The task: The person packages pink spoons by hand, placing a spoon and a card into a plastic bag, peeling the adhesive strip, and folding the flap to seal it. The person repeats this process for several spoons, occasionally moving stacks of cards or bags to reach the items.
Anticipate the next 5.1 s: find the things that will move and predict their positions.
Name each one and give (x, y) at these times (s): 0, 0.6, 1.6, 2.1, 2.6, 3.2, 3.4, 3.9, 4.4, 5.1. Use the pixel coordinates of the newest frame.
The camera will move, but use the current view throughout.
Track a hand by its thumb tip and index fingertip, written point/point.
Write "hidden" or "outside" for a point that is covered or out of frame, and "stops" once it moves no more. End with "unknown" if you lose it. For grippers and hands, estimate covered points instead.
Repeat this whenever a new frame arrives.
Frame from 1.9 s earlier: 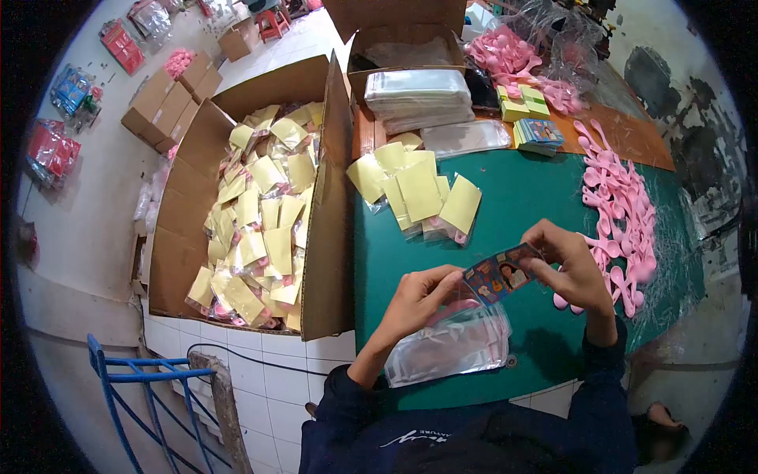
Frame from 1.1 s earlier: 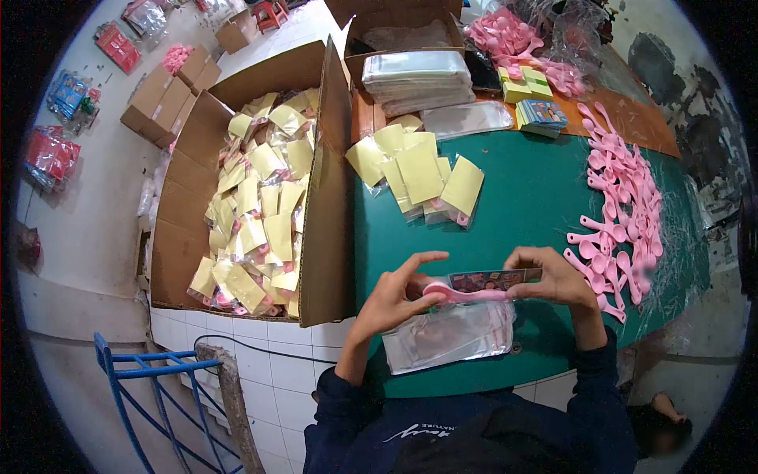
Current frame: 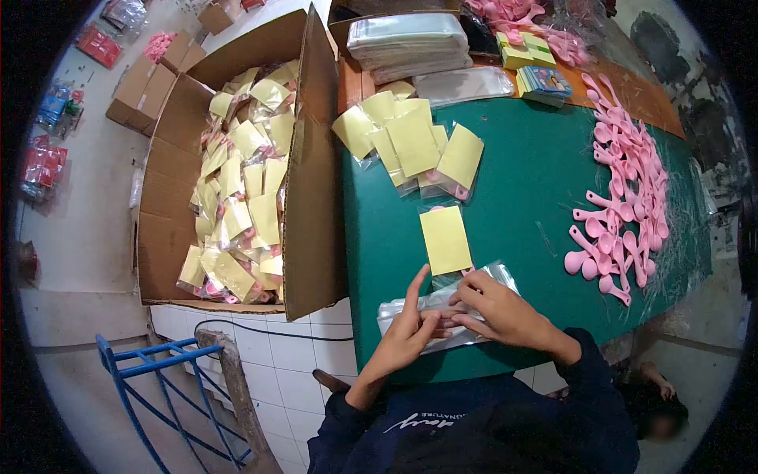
picture card with yellow back: (445, 239) (448, 253) (447, 268) (450, 270) (449, 273) (402, 167) (395, 180) stops
clear plastic bag: (447, 246) (449, 258) (448, 274) (450, 271) (449, 273) (404, 171) (397, 184) stops
pink plastic spoon: (589, 246) (589, 246) (589, 246) (589, 246) (589, 246) (585, 244) (583, 244) (517, 287) (518, 267) (494, 283)
clear plastic bag: hidden hidden hidden hidden hidden (454, 311) (459, 314) (460, 311) (445, 303) (471, 298)
left hand: (436, 312)/(425, 270) (445, 312)/(436, 265) (432, 321)/(450, 314) (447, 321)/(441, 311) (442, 313)/(433, 299) (454, 255)/(445, 230) (486, 286)/(477, 269) (468, 291)/(469, 283) (444, 285)/(444, 257) (467, 284)/(474, 282)
right hand: (458, 321)/(457, 303) (463, 339)/(464, 327) (477, 320)/(476, 297) (478, 308)/(482, 302) (479, 299)/(479, 283) (581, 239)/(584, 222) (581, 240)/(583, 227) (546, 266)/(554, 258) (555, 256)/(562, 251) (520, 268)/(527, 252)

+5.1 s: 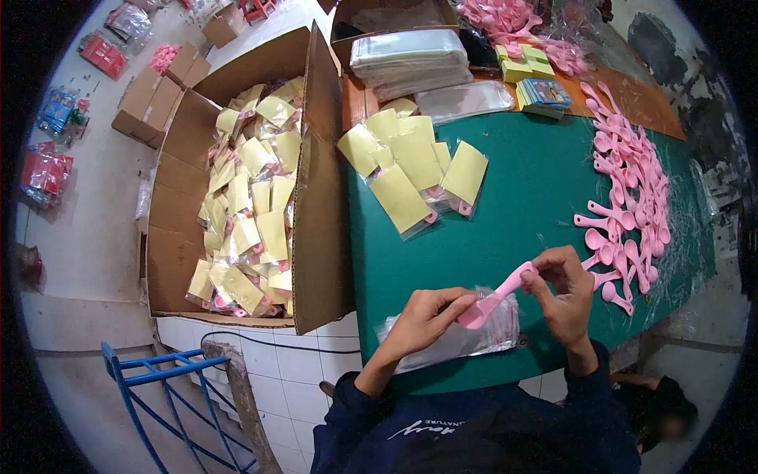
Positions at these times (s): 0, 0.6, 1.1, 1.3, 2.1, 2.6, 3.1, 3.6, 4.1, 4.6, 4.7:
pink plastic spoon: (496, 296) (433, 327) (443, 300) (448, 303) (474, 297) (484, 310) hidden hidden hidden hidden hidden
clear plastic bag: (474, 312) (443, 314) (449, 290) (452, 292) (481, 288) (483, 298) (463, 263) (458, 260) (454, 266) stops
picture card with yellow back: (546, 91) (544, 92) (496, 205) (491, 259) (489, 281) (485, 292) (463, 254) (458, 253) (454, 259) (450, 264) (450, 264)
left hand: (470, 298)/(477, 295) (406, 303)/(437, 301) (432, 255)/(452, 263) (441, 258)/(454, 265) (452, 305)/(450, 263) (454, 318)/(459, 289) (453, 322)/(431, 278) (433, 320)/(422, 288) (431, 307)/(425, 271) (441, 321)/(444, 288) (441, 326)/(443, 290)
right hand: (520, 282)/(527, 266) (550, 79)/(561, 86) (522, 188)/(524, 172) (522, 243)/(522, 229) (511, 287)/(526, 279) (512, 295)/(515, 292) (484, 318)/(481, 288) (451, 333)/(454, 320) (455, 358)/(456, 347) (463, 340)/(462, 323) (458, 341)/(459, 324)

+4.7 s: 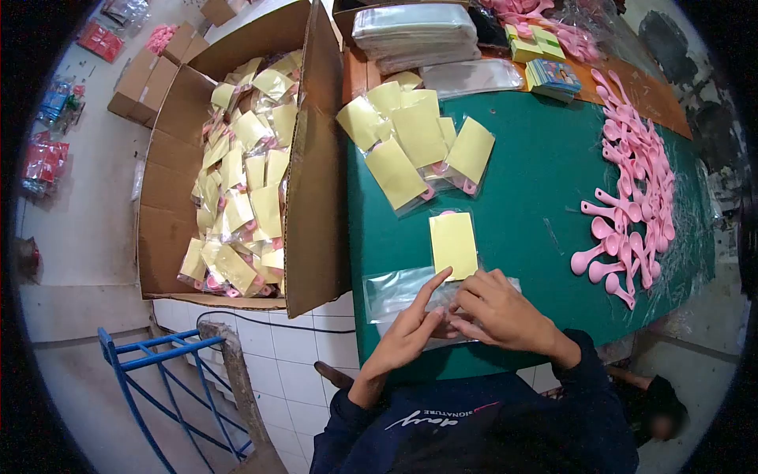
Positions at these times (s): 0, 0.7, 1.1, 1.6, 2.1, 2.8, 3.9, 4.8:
clear plastic bag: (454, 251) (452, 255) (459, 257) (463, 266) (462, 269) (445, 188) stops
picture card with yellow back: (454, 245) (453, 246) (457, 248) (464, 262) (462, 266) (445, 186) stops
pink plastic spoon: (587, 255) (587, 255) (587, 255) (587, 255) (587, 255) (590, 255) (521, 282) (495, 308)
left hand: (442, 310)/(444, 272) (441, 303)/(456, 290) (444, 311)/(463, 308) (455, 314)/(448, 305) (452, 307)/(440, 297) (448, 272)/(447, 240) (464, 294)/(459, 267) (474, 305)/(475, 268)
right hand: (459, 327)/(461, 310) (601, 228)/(597, 219) (494, 305)/(495, 273) (490, 301)/(493, 296) (490, 288)/(496, 281) (603, 263)/(599, 239) (532, 288)/(535, 274) (517, 300)/(515, 289)

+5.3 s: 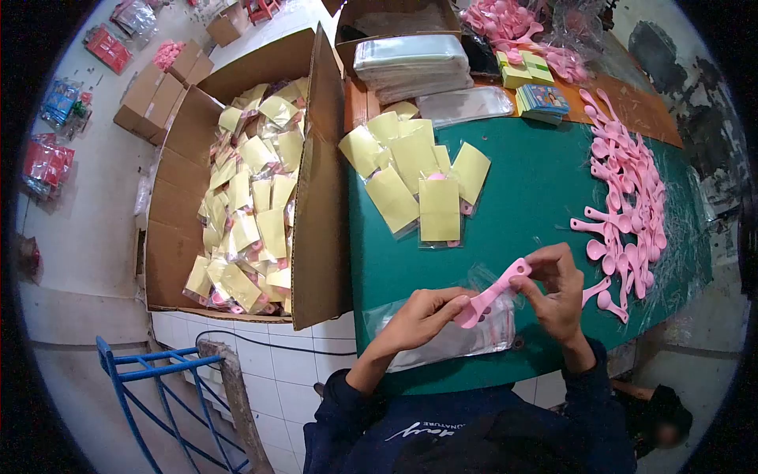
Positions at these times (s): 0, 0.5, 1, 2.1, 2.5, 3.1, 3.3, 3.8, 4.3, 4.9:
pink plastic spoon: (491, 293) (443, 319) (433, 302) (465, 327) (462, 311) hidden hidden hidden hidden hidden
clear plastic bag: (468, 306) (458, 300) (447, 280) (469, 311) (471, 299) (451, 284) (448, 295) (446, 297) (446, 296) (440, 294)
picture card with yellow back: (545, 97) (539, 98) (519, 161) (476, 303) (485, 292) (449, 277) (446, 290) (444, 290) stops
left hand: (466, 299)/(478, 297) (434, 289)/(465, 286) (432, 258)/(457, 261) (471, 307)/(463, 255) (433, 313)/(431, 266) (443, 323)/(427, 284) (437, 335)/(420, 295) (433, 352)/(423, 311) (433, 345)/(424, 315) (432, 343)/(447, 328)
right hand: (515, 281)/(515, 268) (551, 90)/(557, 93) (536, 156)/(538, 150) (495, 306)/(489, 292) (505, 299)/(513, 298) (480, 331)/(476, 302) (469, 348)/(465, 325) (451, 368)/(451, 352) (456, 362)/(456, 352) (612, 203)/(611, 199)

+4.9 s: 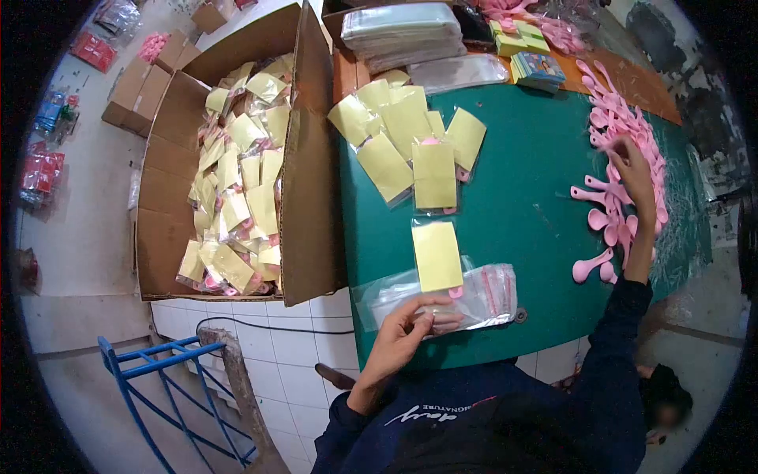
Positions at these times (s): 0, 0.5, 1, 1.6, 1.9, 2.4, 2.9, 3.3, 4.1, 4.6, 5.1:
clear plastic bag: (438, 263) (451, 270) (448, 267) (447, 268) (440, 210) (405, 146) stops
picture card with yellow back: (437, 256) (448, 260) (447, 264) (446, 264) (437, 204) (402, 142) stops
pink plastic spoon: hidden (592, 192) (592, 192) (592, 192) (592, 192) (584, 189) (576, 193) (519, 236) (498, 247) (494, 255) (442, 280)
clear plastic bag: hidden hidden hidden hidden (457, 302) (455, 304) (447, 302) (447, 298) (448, 291) (479, 268) (461, 257)
left hand: (431, 316)/(446, 299) (436, 329)/(446, 322) (447, 314)/(437, 311) (441, 306)/(435, 291) (432, 254)/(425, 217) (452, 281)/(446, 262) (453, 278)/(448, 265) (461, 276)/(460, 259) (457, 273)/(456, 247) (462, 258)/(473, 259) (427, 245)/(446, 249)
right hand: (614, 171)/(613, 167) (482, 308)/(483, 297) (478, 291)/(478, 291) (480, 286)/(472, 265) (552, 237)/(549, 212) (586, 205)/(581, 182) (576, 199)/(579, 186) (549, 224)/(559, 207) (521, 231)/(527, 212) (514, 238)/(519, 219) (551, 57)/(561, 62)

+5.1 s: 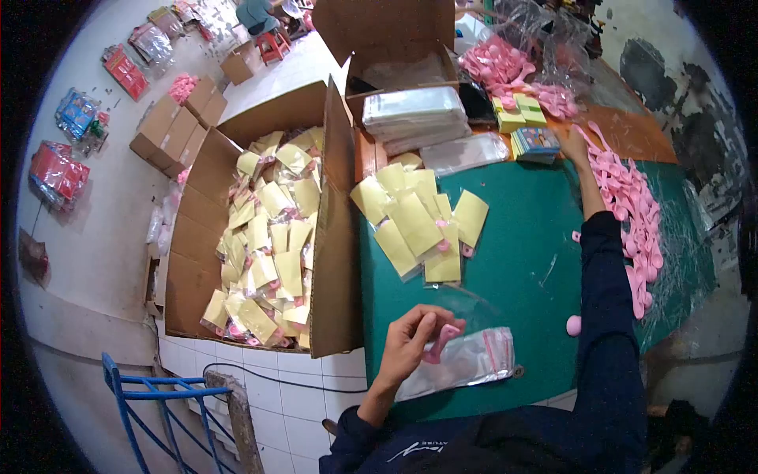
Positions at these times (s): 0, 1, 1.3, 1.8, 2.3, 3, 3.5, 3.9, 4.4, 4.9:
pink plastic spoon: (442, 340) (451, 339) (451, 354) (467, 336) (470, 313) hidden hidden hidden hidden hidden
clear plastic bag: (456, 322) (458, 330) (464, 344) (469, 329) (475, 314) (450, 329) stops
picture card with yellow back: (539, 139) (486, 306) (484, 331) (472, 323) (474, 308) (450, 323) stops
left hand: (432, 313)/(448, 316) (455, 313)/(459, 312) (466, 326)/(472, 306) (448, 344)/(438, 289) (443, 335)/(422, 293) (439, 374)/(429, 338) (442, 365)/(430, 330) (439, 367)/(422, 329) (421, 361)/(426, 341) (447, 375)/(427, 330)
right hand: (545, 130)/(555, 132) (511, 293)/(511, 281) (496, 328)/(499, 310) (505, 319)/(514, 313) (492, 323)/(497, 313) (454, 387)/(455, 371) (453, 385)/(458, 376) (458, 386)/(463, 369) (456, 388)/(456, 379) (458, 389)/(459, 380)

